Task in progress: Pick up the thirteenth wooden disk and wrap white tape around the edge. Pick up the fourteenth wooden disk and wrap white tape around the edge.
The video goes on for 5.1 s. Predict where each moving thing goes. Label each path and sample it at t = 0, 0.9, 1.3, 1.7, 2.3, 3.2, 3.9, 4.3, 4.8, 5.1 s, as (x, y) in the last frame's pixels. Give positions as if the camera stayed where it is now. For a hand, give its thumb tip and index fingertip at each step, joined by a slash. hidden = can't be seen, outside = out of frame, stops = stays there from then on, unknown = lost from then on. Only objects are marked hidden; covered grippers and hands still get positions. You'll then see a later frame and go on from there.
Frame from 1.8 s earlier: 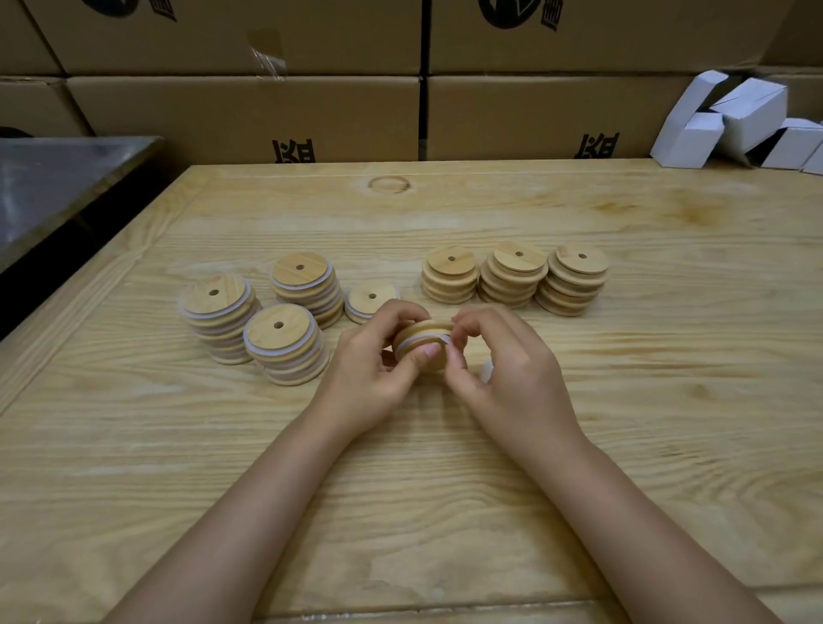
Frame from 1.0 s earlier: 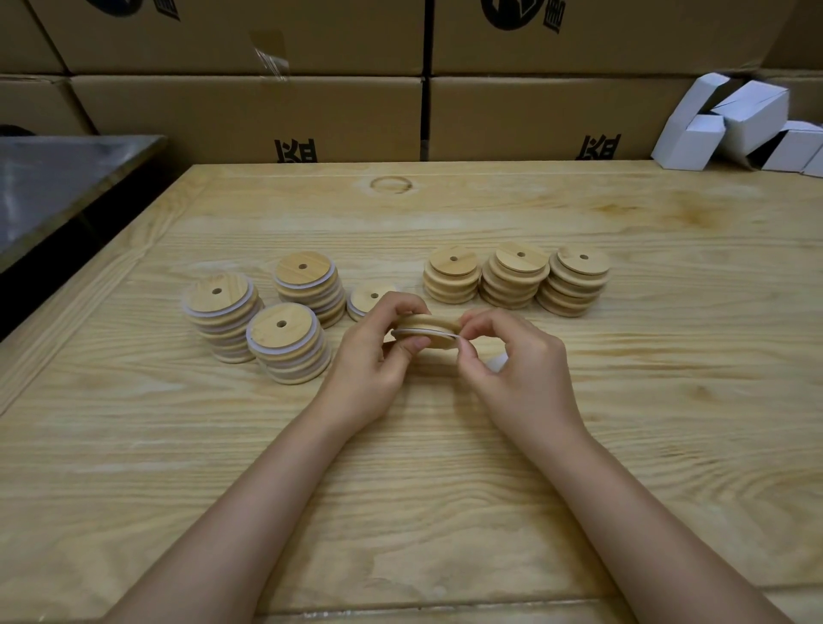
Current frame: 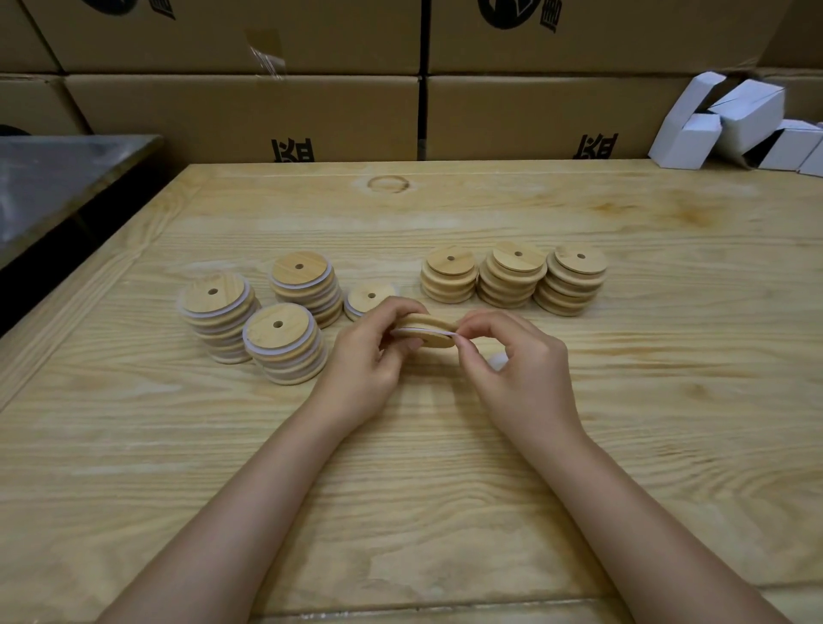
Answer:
round wooden disk with center hole: (424, 332) (422, 330) (424, 335) (417, 343) (410, 348) (392, 277) (369, 289) stops
round wooden disk with center hole: (450, 262) (450, 262) (450, 262) (450, 262) (450, 262) hidden hidden hidden (437, 296) (433, 336)
translucent white ring band: (424, 332) (422, 328) (424, 337) (417, 346) (410, 352) (392, 283) (369, 294) stops
left hand: (418, 340)/(430, 318) (421, 334)/(422, 311) (408, 318)/(422, 305) (402, 321)/(430, 324) (404, 319)/(436, 322) (402, 325)/(387, 361) (389, 317)/(378, 357) (391, 316)/(384, 352) (404, 302)/(418, 322) (431, 332)/(446, 329)
right hand: (464, 340)/(463, 338) (461, 334)/(454, 329) (457, 335)/(447, 304) (461, 341)/(454, 330) (444, 346)/(444, 333) (372, 299)/(381, 241) (374, 266)/(385, 230) (428, 277)/(423, 246) (417, 319)/(418, 264) (414, 372)/(422, 312)

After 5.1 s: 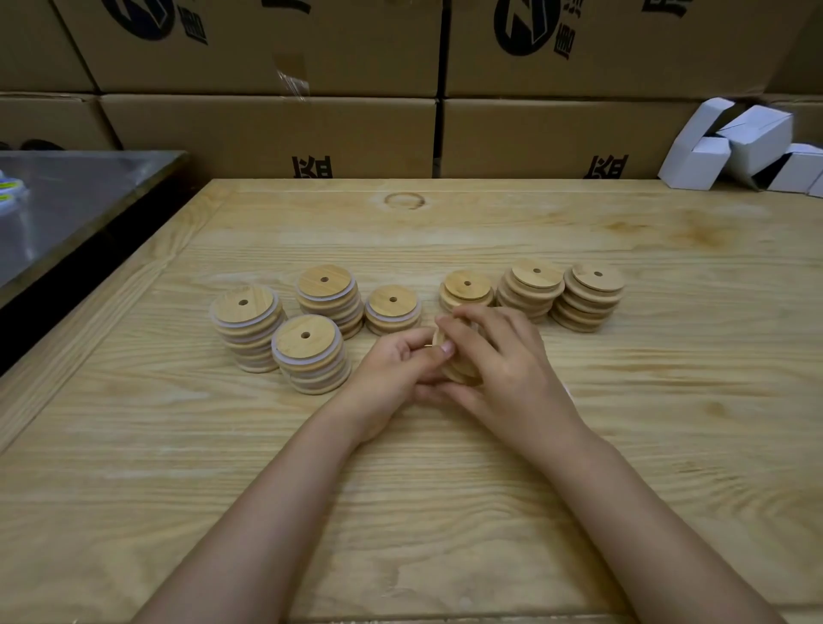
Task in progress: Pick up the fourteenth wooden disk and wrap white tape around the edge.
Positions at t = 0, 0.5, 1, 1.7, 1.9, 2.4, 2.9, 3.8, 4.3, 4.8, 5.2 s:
translucent white ring band: (531, 403) (531, 403) (534, 386) (483, 363) stops
left hand: (455, 346)/(469, 343) (434, 336)/(451, 329) (437, 338)/(449, 324) (459, 340)/(454, 340) (476, 361)/(460, 345) (451, 343)/(449, 348) (451, 337)/(442, 346) (435, 340)/(431, 348) (435, 346)/(432, 350) (437, 355)/(433, 355) (437, 370)/(434, 363)
right hand: (437, 385)/(445, 326) (529, 373)/(505, 342) (541, 378)/(535, 370) (477, 348)/(482, 344) (473, 345)/(478, 339) (479, 347)/(478, 344) (482, 347)/(483, 347) (487, 352)/(488, 352) stops

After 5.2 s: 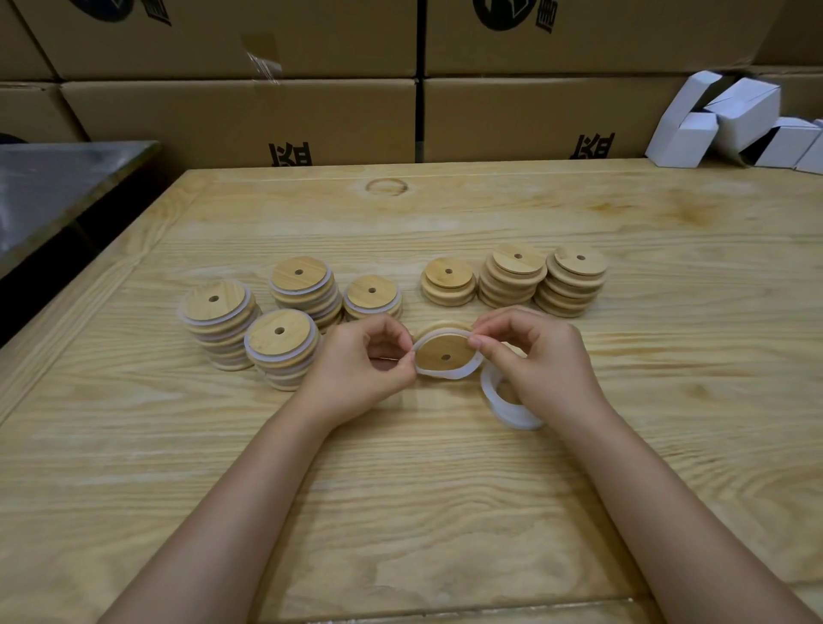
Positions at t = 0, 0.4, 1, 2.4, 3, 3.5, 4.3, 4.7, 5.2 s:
round wooden disk with center hole: (445, 351) (437, 352) (425, 334) (423, 339) (423, 340) (433, 348) (429, 339) (433, 349) (428, 342)
translucent white ring band: (447, 354) (439, 356) (428, 342) (424, 345) (424, 346) (435, 354) (430, 346) (436, 354) (432, 348)
left hand: (417, 362)/(413, 354) (434, 349)/(431, 321) (419, 330)/(424, 318) (431, 342)/(430, 323) (429, 342)/(430, 322) (443, 345)/(434, 327) (430, 340)/(436, 323) (435, 341)/(431, 324) (424, 333)/(420, 319)
right hand: (471, 340)/(471, 341) (464, 346)/(465, 345) (458, 341)/(459, 342) (456, 343)/(460, 340) (460, 341)/(459, 340) (460, 341)/(464, 336) (461, 338)/(455, 335) stops

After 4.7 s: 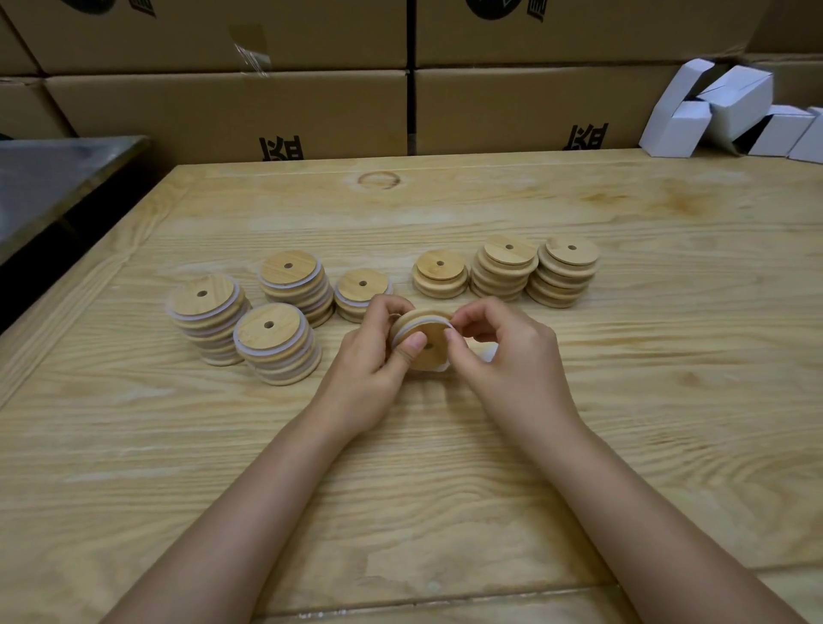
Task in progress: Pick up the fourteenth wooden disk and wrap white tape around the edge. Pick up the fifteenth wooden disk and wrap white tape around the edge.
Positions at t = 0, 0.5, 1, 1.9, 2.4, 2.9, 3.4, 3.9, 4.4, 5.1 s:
round wooden disk with center hole: (423, 341) (418, 334) (413, 330) (415, 335) (413, 333) (408, 337) (410, 295) (355, 280) stops
round wooden disk with center hole: (440, 266) (440, 266) (440, 266) (440, 266) (440, 266) (440, 266) (440, 266) (440, 266) (433, 259) (422, 249)
translucent white ring band: (423, 345) (420, 338) (413, 334) (417, 336) (414, 334) (408, 339) (409, 298) (354, 284) stops
left hand: (425, 333)/(420, 316) (414, 325)/(410, 310) (402, 319)/(401, 306) (406, 328)/(413, 302) (404, 321)/(425, 304) (403, 320)/(402, 298) (355, 305)/(364, 331) (383, 341)/(390, 370) (387, 341)/(386, 368) (387, 328)/(400, 349)
right hand: (447, 332)/(451, 325) (448, 324)/(445, 327) (439, 338)/(445, 341) (443, 328)/(447, 334) (443, 323)/(434, 304) (411, 355)/(424, 291) (391, 319)/(406, 251) (337, 300)/(357, 255) (409, 244)/(408, 228) (411, 269)/(418, 220)

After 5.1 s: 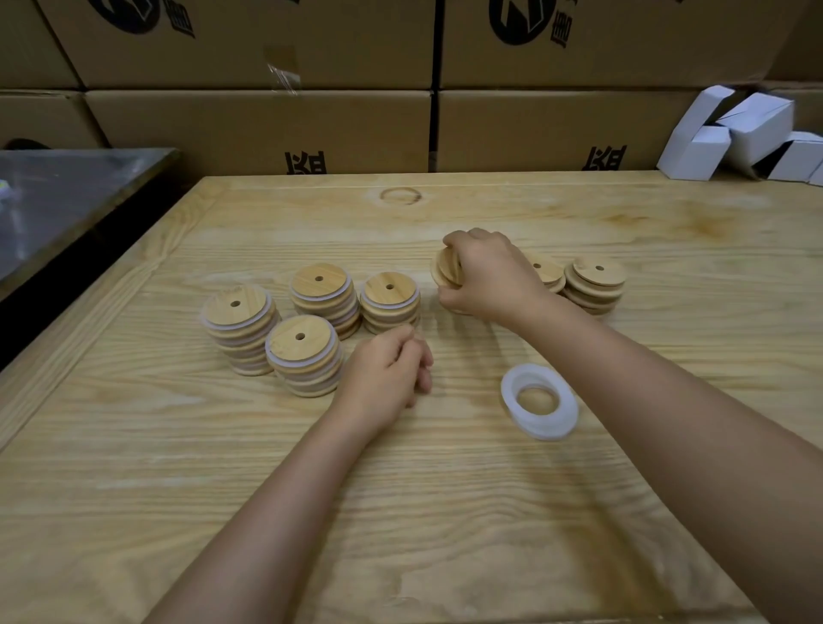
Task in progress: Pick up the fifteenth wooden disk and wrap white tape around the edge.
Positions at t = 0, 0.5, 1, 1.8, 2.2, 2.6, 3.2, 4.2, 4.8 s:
round wooden disk with center hole: (455, 266) (445, 332) (449, 348) (449, 349) (454, 333) (470, 351) (468, 351) (465, 350) (450, 334)
translucent white ring band: (538, 398) (538, 398) (538, 398) (531, 371) (493, 351) (475, 355) (474, 358) (472, 356) (455, 339)
left hand: (416, 342)/(429, 364) (425, 325)/(435, 320) (425, 340)/(435, 334) (426, 338)/(436, 331) (425, 333)/(425, 309) (448, 350)/(445, 339) (439, 336)/(439, 342) (449, 345)/(445, 315) (429, 335)/(439, 327)
right hand: (439, 285)/(446, 237) (425, 357)/(430, 302) (530, 371)/(503, 340) (530, 335)/(519, 334) (495, 332)/(496, 329) (475, 334)/(481, 331) (478, 329)/(482, 328) (482, 329)/(482, 329) (475, 326)/(480, 328)

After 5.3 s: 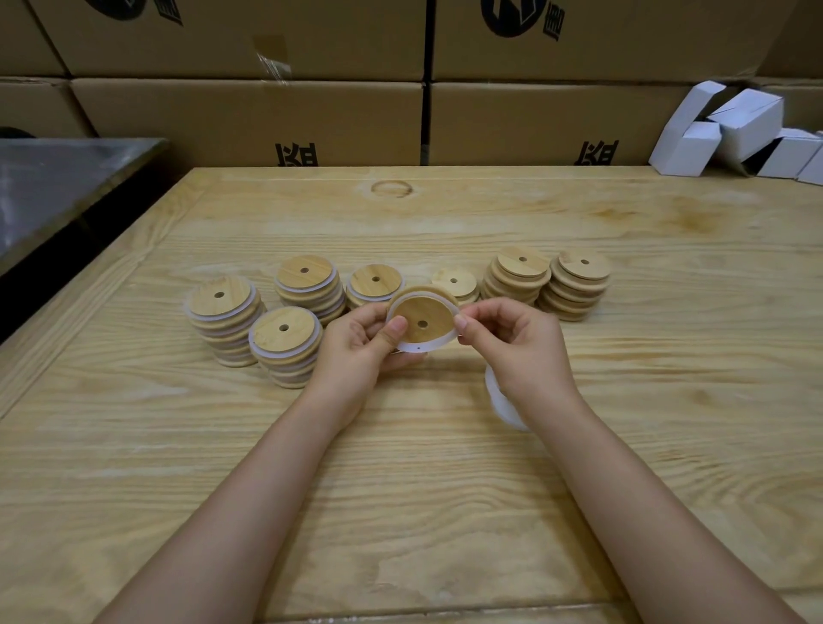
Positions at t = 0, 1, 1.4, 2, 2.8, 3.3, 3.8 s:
round wooden disk with center hole: (422, 319) (415, 329) (428, 335) (435, 344) (430, 334) (423, 329) (425, 327)
translucent white ring band: (423, 322) (416, 332) (430, 335) (436, 347) (430, 337) (426, 331) (426, 328)
left hand: (404, 318)/(418, 307) (405, 316)/(415, 309) (421, 324)/(426, 316) (427, 337)/(432, 322) (423, 329)/(421, 317) (410, 320)/(415, 307) (415, 321)/(412, 310)

